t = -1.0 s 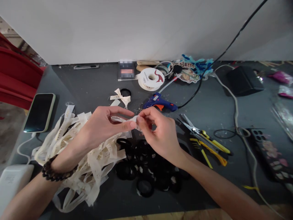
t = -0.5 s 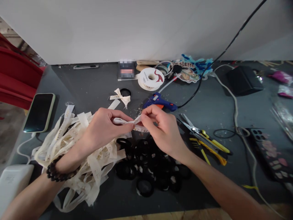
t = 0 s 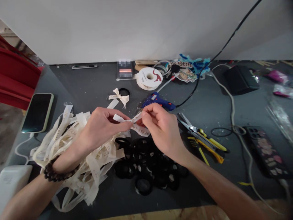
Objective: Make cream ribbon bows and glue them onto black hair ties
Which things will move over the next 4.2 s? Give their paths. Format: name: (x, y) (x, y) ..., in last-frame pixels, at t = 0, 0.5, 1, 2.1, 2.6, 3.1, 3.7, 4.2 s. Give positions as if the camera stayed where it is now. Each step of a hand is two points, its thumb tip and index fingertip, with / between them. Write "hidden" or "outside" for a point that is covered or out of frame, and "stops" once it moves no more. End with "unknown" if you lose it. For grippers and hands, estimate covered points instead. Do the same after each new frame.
cream printed ribbon bow: (133, 122) (132, 123) (127, 119) (122, 132) (131, 121) (134, 124) (134, 120) (132, 125)
left hand: (132, 123)/(130, 123) (134, 125)/(131, 130) (127, 117)/(125, 118) (124, 124)/(121, 126) (131, 117)/(125, 106) (137, 125)/(129, 109) (136, 123)/(128, 108) (135, 125)/(135, 126)
right hand: (141, 113)/(142, 117) (137, 117)/(139, 122) (138, 114)/(137, 114) (126, 132)/(126, 134) (134, 118)/(132, 116) (134, 122)/(136, 116) (137, 115)/(142, 111) (132, 118)/(132, 114)

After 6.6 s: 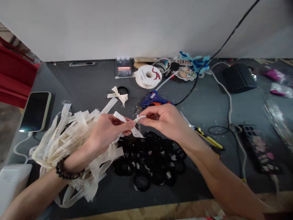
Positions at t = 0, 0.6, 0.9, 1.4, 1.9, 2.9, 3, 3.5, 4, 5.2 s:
cream printed ribbon bow: (136, 121) (130, 120) (131, 125) (129, 127) (131, 124) (130, 132) (131, 134) (128, 131) (127, 130) (126, 123)
left hand: (138, 122)/(133, 126) (132, 121)/(130, 123) (130, 120)/(130, 121) (130, 128)/(125, 129) (132, 126)/(123, 125) (131, 129)/(130, 130) (131, 131)/(130, 131) (126, 128)/(130, 131) (123, 122)/(122, 120) (125, 119)/(117, 116)
right hand: (137, 120)/(137, 122) (132, 120)/(131, 121) (132, 123)/(134, 126) (136, 124)/(129, 122) (138, 122)/(129, 120) (137, 126)/(135, 127) (136, 127)/(135, 129) (131, 127)/(133, 129) (130, 128)/(132, 124) (131, 126)/(134, 124)

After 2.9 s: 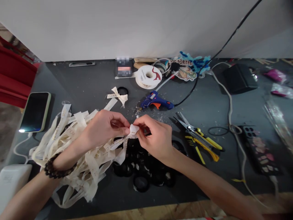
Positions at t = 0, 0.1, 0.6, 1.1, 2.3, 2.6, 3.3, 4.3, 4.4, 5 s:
cream printed ribbon bow: (130, 133) (131, 135) (128, 132) (127, 132) (126, 124) (128, 125) (128, 123) (129, 123) stops
left hand: (131, 131)/(130, 131) (131, 132)/(130, 133) (126, 129)/(130, 132) (123, 123)/(122, 121) (125, 120)/(117, 117) (127, 122)/(119, 118) (130, 119)/(121, 116) (131, 123)/(119, 107) (131, 124)/(118, 107) (128, 122)/(118, 104)
right hand: (137, 127)/(135, 129) (136, 128)/(135, 131) (131, 128)/(133, 130) (130, 129)/(132, 125) (131, 127)/(134, 126) (130, 125)/(131, 125) (132, 122)/(132, 124) (132, 123)/(135, 129) (131, 123)/(134, 128) (136, 117)/(139, 123)

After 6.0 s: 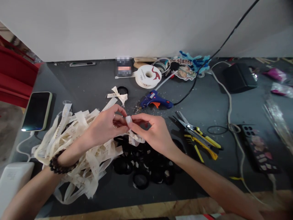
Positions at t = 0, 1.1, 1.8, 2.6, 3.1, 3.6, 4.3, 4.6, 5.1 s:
cream printed ribbon bow: (131, 130) (127, 132) (127, 131) (126, 132) (125, 133) (127, 131) (129, 129) stops
left hand: (131, 128)/(126, 119) (131, 130)/(128, 129) (129, 127)/(128, 129) (130, 123)/(127, 128) (129, 127)/(124, 128) (132, 126)/(126, 133) (132, 131)/(129, 130) (134, 130)/(129, 132) (132, 130)/(128, 132)
right hand: (129, 124)/(128, 121) (126, 133)/(129, 128) (129, 126)/(131, 129) (127, 125)/(128, 128) (129, 126)/(130, 127) (132, 124)/(132, 127) (131, 125)/(131, 127) stops

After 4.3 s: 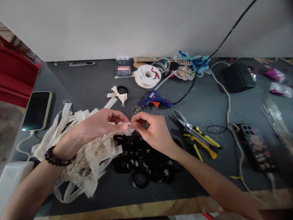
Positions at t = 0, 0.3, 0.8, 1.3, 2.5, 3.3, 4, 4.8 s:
cream printed ribbon bow: (129, 128) (129, 130) (129, 129) (130, 129) (131, 127) (127, 121) (129, 123) (130, 126)
left hand: (131, 130)/(129, 129) (133, 128)/(128, 131) (131, 128)/(127, 131) (133, 132)/(128, 131) (136, 129)/(129, 129) (131, 122)/(128, 106) (132, 121)/(129, 106) (134, 122)/(134, 111)
right hand: (130, 124)/(131, 126) (131, 124)/(131, 127) (130, 126)/(131, 128) (129, 127)/(133, 130) (132, 119)/(132, 123) (129, 125)/(133, 116) stops

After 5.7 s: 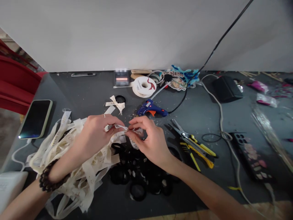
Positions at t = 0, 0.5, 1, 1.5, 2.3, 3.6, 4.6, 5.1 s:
left hand: (122, 127)/(124, 129) (124, 133)/(122, 137) (116, 129)/(123, 132) (126, 133)/(128, 127) (123, 131)/(123, 133) (130, 128)/(125, 135) (127, 128)/(125, 135) (119, 127)/(126, 129)
right hand: (127, 133)/(130, 125) (128, 134)/(127, 129) (129, 134)/(128, 130) (130, 134)/(128, 127) (128, 134)/(128, 128) (127, 131)/(131, 135) (130, 131)/(132, 133) (129, 133)/(130, 131)

